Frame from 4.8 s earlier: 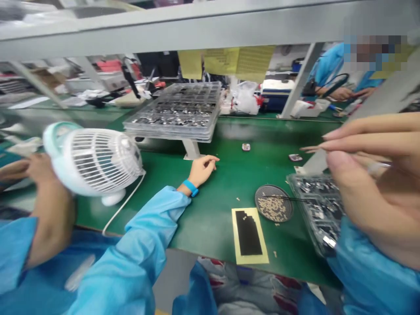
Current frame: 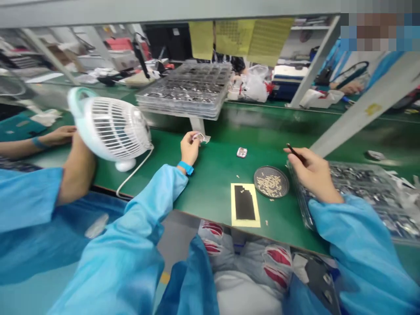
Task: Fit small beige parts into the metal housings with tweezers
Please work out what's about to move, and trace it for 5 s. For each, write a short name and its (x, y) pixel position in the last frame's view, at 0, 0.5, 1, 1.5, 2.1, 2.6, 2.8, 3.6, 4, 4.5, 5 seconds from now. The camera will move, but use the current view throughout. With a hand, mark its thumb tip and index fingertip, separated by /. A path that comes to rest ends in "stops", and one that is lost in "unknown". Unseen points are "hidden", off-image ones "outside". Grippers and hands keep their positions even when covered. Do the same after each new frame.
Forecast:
black tweezers: (297, 155) (266, 176) (267, 175) (267, 176) (290, 168) (285, 174) (284, 175) (275, 180) (274, 180) (281, 175) (278, 172)
small square metal housing: (196, 137) (244, 169) (241, 185) (242, 185) (244, 178) (247, 177) (248, 180) (248, 180) (249, 179) (250, 178) (250, 175)
left hand: (201, 138)/(202, 135) (249, 166)/(251, 165) (246, 181)/(250, 183) (246, 182)/(250, 184) (251, 177)/(252, 175) (254, 181)/(250, 175) (252, 182)/(248, 175) (252, 177)/(249, 173) (252, 178)/(249, 173) (255, 174)/(250, 172) (254, 170)/(251, 169)
right hand: (291, 156)/(287, 151) (262, 184)/(265, 188) (258, 181)/(259, 178) (258, 180)/(259, 179) (276, 171)/(278, 170) (270, 176)/(271, 173) (268, 177)/(268, 174) (263, 180)/(261, 177) (262, 180)/(260, 178) (265, 178)/(265, 174) (265, 177)/(267, 173)

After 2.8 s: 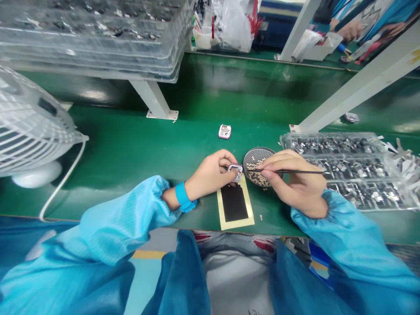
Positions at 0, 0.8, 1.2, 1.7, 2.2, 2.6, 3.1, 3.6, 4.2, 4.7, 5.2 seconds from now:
black tweezers: (289, 171) (273, 176) (272, 177) (282, 169) (277, 164) (279, 161) outside (332, 159) (270, 163) (262, 170) (267, 158)
small square metal housing: (235, 172) (235, 171) (235, 170) (237, 170) (237, 168) (234, 164) (233, 153) (236, 170) (235, 162) (239, 181) (238, 171)
black and silver electronic module: hidden hidden hidden hidden hidden hidden hidden hidden (257, 163) (250, 167) (245, 156)
left hand: (239, 174)/(235, 166) (239, 168)/(235, 162) (239, 168)/(235, 162) (243, 165)/(237, 161) (243, 162)/(238, 159) (240, 158)/(233, 155) (241, 158)/(231, 143) (245, 161)/(240, 162) (239, 163)/(240, 154) (245, 173)/(242, 177) (243, 158)/(241, 164)
right hand: (263, 173)/(264, 171) (255, 176)/(253, 175) (254, 176)/(252, 175) (258, 174)/(260, 170) (258, 171)/(261, 165) (264, 168)/(265, 164) (397, 127)/(356, 138) (322, 168)/(326, 162) (252, 165)/(250, 163) (248, 175)/(247, 162) (253, 164)/(253, 163)

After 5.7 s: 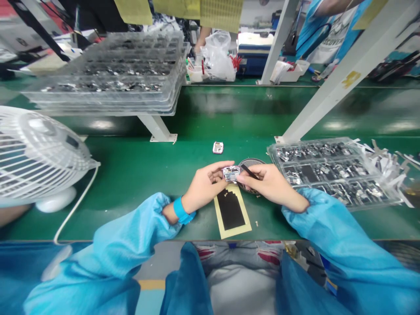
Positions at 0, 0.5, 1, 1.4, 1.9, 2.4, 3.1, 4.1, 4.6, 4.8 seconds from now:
left hand: (233, 181)/(233, 163) (236, 183)/(234, 163) (235, 181)/(234, 164) (238, 185)/(237, 168) (239, 184)/(237, 166) (239, 187)/(238, 168) stops
right hand: (237, 178)/(243, 186) (238, 176)/(242, 183) (237, 175)/(242, 177) (234, 179)/(237, 170) (234, 179)/(237, 170) (235, 182)/(238, 172) stops

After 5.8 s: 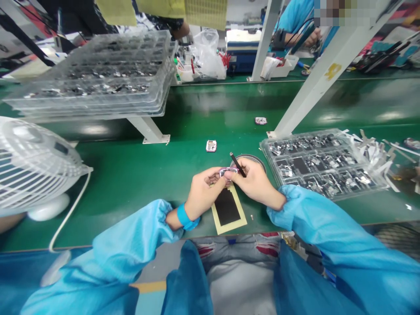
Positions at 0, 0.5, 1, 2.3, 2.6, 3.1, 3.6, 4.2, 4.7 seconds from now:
black tweezers: (238, 165) (246, 164) (239, 173) (263, 153) (244, 170) (239, 172) (261, 159) (252, 168) (254, 167)
small square metal housing: (228, 172) (227, 174) (224, 175) (177, 126) stops
small square metal housing: (211, 146) (211, 146) (211, 146) (211, 145) (215, 157) (221, 183) (222, 179) stops
black and silver electronic module: (228, 171) (227, 173) (224, 174) (177, 126) stops
left hand: (231, 176)/(230, 172) (228, 175)/(228, 172) (225, 179)/(229, 174) (216, 154)/(214, 140) (223, 167)/(218, 152) (221, 196)/(231, 179) (230, 184)/(228, 176) (228, 178)/(227, 174) (227, 178)/(227, 173)
right hand: (222, 173)/(234, 175) (235, 167)/(237, 167) (233, 176)/(232, 174) (256, 149)/(252, 161) (233, 178)/(235, 174) (228, 182)/(230, 178) (243, 165)/(245, 164) (235, 175)/(236, 172) (235, 174)/(237, 171)

